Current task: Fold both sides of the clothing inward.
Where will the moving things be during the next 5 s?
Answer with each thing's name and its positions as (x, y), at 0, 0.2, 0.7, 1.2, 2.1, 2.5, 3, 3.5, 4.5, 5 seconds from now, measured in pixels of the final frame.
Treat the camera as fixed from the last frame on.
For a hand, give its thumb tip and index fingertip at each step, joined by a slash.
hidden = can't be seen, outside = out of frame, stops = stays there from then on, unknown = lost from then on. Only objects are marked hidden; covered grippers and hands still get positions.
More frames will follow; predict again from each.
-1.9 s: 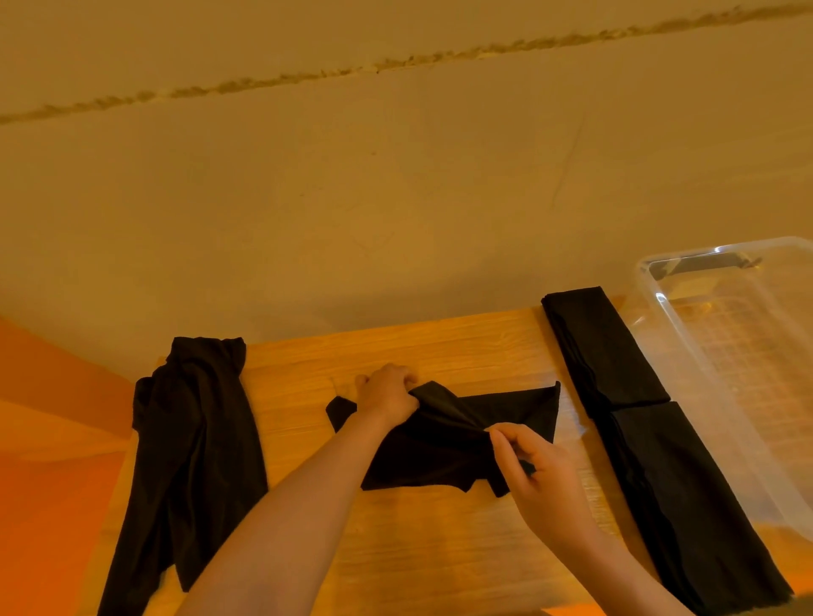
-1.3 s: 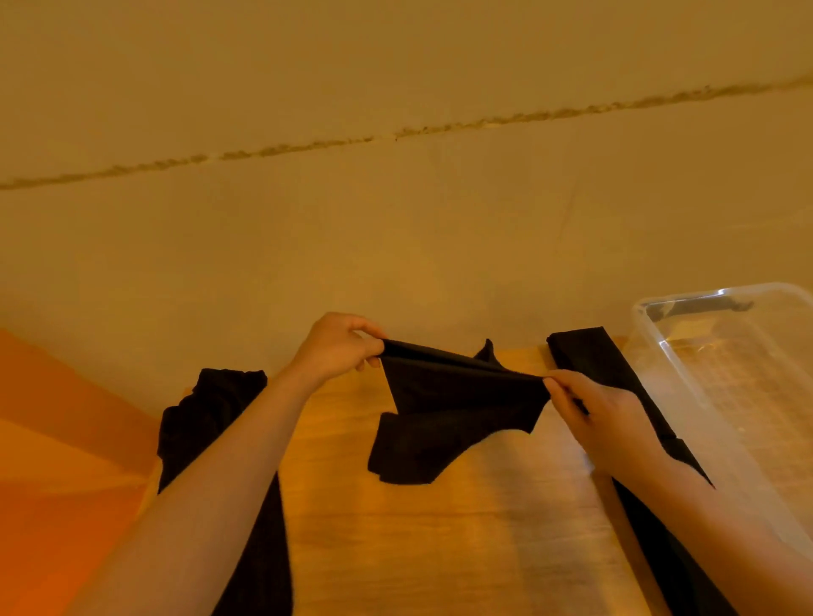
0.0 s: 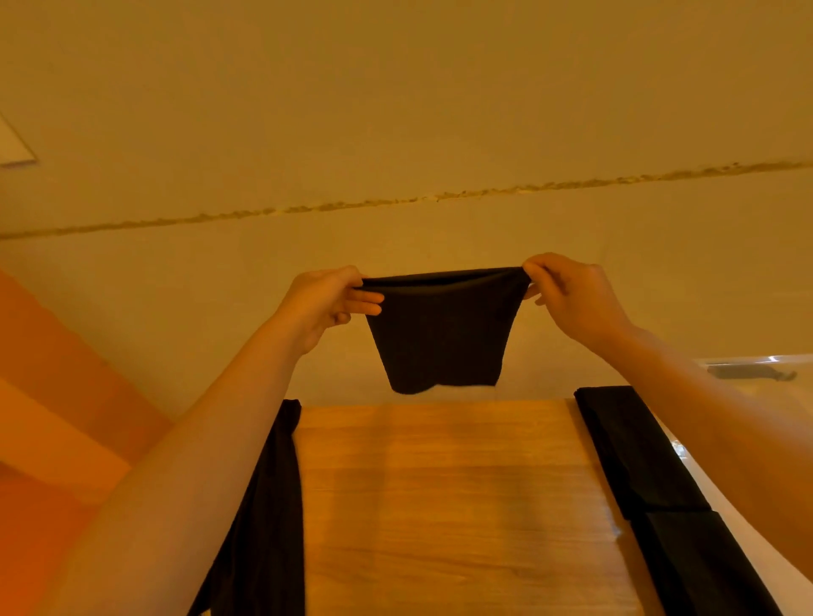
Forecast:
black sleeveless top: (445, 330) (441, 373) (439, 511) (439, 537) stops
left hand: (362, 283)/(370, 285) (373, 381)/(375, 370) (364, 612)/(372, 612) outside (420, 576)/(416, 532) (426, 553)/(413, 509) (417, 499)/(405, 465) (413, 455)/(391, 422) outside/(412, 594) outside
right hand: (532, 267)/(517, 268) (530, 355)/(518, 350) outside outside (457, 576)/(452, 528) (448, 552)/(470, 499) (453, 500)/(470, 460) (469, 450)/(490, 415) (466, 611)/(459, 561) outside

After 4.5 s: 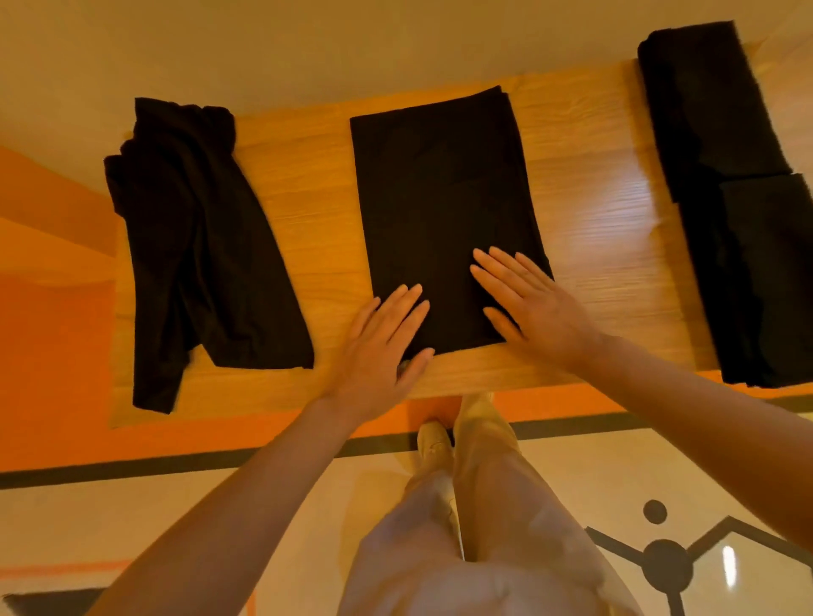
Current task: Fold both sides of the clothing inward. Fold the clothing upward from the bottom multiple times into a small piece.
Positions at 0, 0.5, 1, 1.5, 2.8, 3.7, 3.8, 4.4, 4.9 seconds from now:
black sleeveless top: (445, 222) (445, 222) (458, 284) (458, 293) (459, 291) (456, 292) (456, 292) (464, 295) (464, 268)
left hand: (430, 348)/(424, 302) (404, 401)/(406, 362) (390, 408)/(396, 386) (370, 337)/(375, 327) (390, 357)/(376, 344) (441, 372)/(413, 324) (444, 368)/(419, 322) (394, 212)/(400, 180) (400, 184)/(393, 176)
right hand: (486, 308)/(474, 267) (531, 387)/(510, 344) (556, 400)/(541, 375) (561, 323)/(549, 307) (552, 331)/(562, 310) (496, 352)/(510, 302) (494, 352)/(508, 303) (502, 201)/(502, 174) (513, 176)/(518, 170)

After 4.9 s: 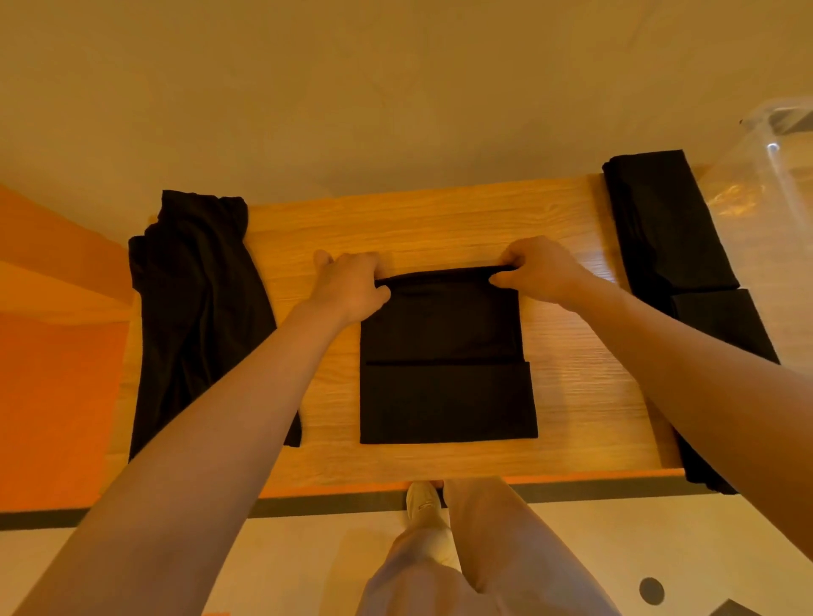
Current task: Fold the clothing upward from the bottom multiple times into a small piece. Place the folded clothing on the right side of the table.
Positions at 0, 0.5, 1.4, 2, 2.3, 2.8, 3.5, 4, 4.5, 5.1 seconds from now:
black sleeveless top: (446, 356) (451, 389) (448, 394) (449, 403) (452, 416) (475, 435) (716, 395) (743, 381) (747, 387) (747, 387)
left hand: (389, 279)/(384, 271) (372, 415)/(387, 407) (413, 402)/(396, 354) (381, 387)/(382, 342) (392, 390)/(393, 365) (414, 385)/(404, 379) (702, 298)/(705, 260) (749, 286)/(748, 258) (746, 370)/(763, 331) (735, 368)/(743, 332)
right hand: (490, 277)/(495, 270) (528, 411)/(518, 395) (491, 401)/(508, 355) (516, 388)/(525, 346) (519, 407)/(527, 392) (551, 452)/(562, 454) (799, 462)/outside outside (754, 429)/(779, 406) (737, 434)/(765, 409)

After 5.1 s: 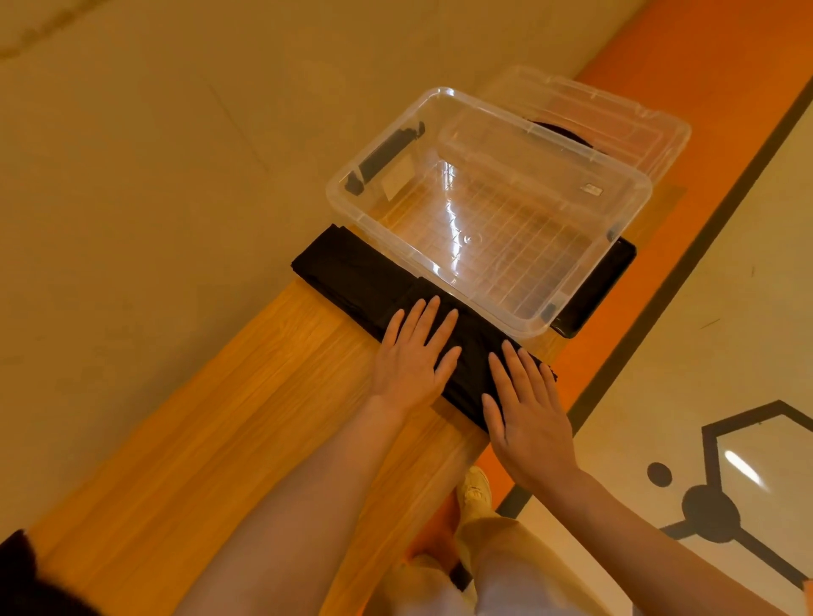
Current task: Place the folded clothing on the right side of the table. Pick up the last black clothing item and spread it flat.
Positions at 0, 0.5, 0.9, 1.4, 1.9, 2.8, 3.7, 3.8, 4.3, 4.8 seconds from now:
black sleeveless top: (28, 587) (28, 587) (28, 587) (28, 587) outside outside outside outside outside outside
left hand: (453, 347)/(447, 314) (368, 436)/(358, 401) (231, 567)/(216, 533) outside outside outside outside outside outside outside
right hand: (486, 393)/(495, 355) (394, 443)/(384, 405) (274, 549)/(263, 513) outside outside outside outside outside outside outside

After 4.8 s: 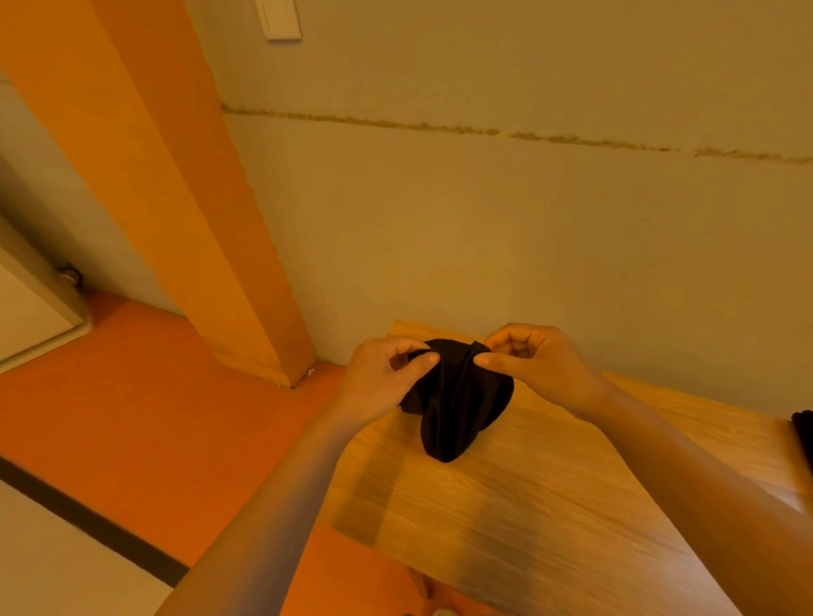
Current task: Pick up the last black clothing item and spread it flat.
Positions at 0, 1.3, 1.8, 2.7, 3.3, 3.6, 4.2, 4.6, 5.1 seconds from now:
black sleeveless top: (457, 394) (670, 220) (672, 221) (614, 448) (593, 518) (592, 523) (593, 502) stops
left hand: (434, 353)/(441, 353) outside/(548, 12) (546, 61)/(547, 62) (459, 517)/(473, 497) outside outside (520, 412)/(504, 380) (514, 381)/(500, 354) (531, 383)/(519, 357)
right hand: (476, 357)/(476, 352) outside outside outside outside outside (695, 479)/(709, 450) (703, 431)/(732, 413) (708, 433)/(724, 411)

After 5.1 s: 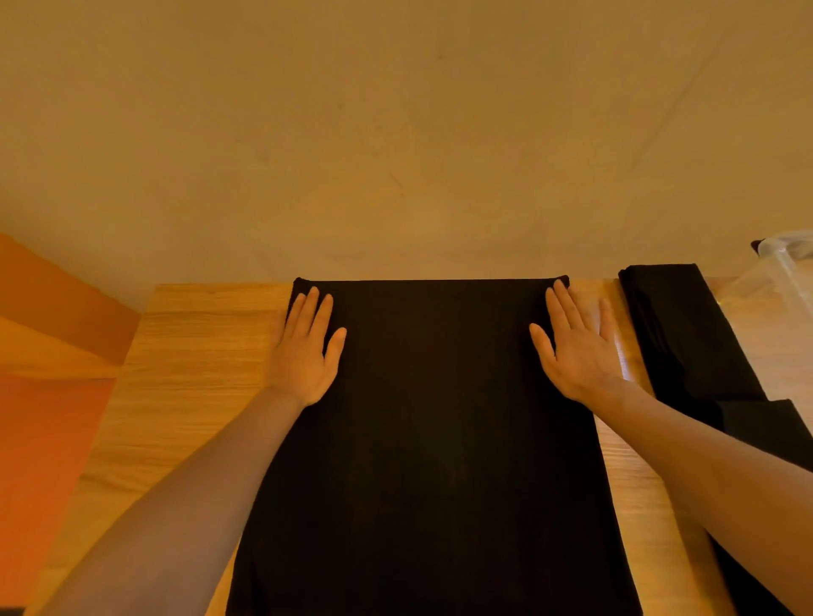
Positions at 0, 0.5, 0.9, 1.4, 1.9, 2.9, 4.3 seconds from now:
black sleeveless top: (434, 438) (434, 438) (434, 438) (432, 456) (433, 481) (431, 508) (436, 383)
left hand: (341, 326)/(326, 293) (351, 555)/(354, 495) outside/(294, 565) outside/(257, 609) outside/(215, 606) (173, 605)/(195, 584) (350, 417)/(324, 379)
right hand: (537, 326)/(554, 290) (537, 531)/(526, 480) outside/(581, 572) outside outside outside (517, 411)/(521, 370)

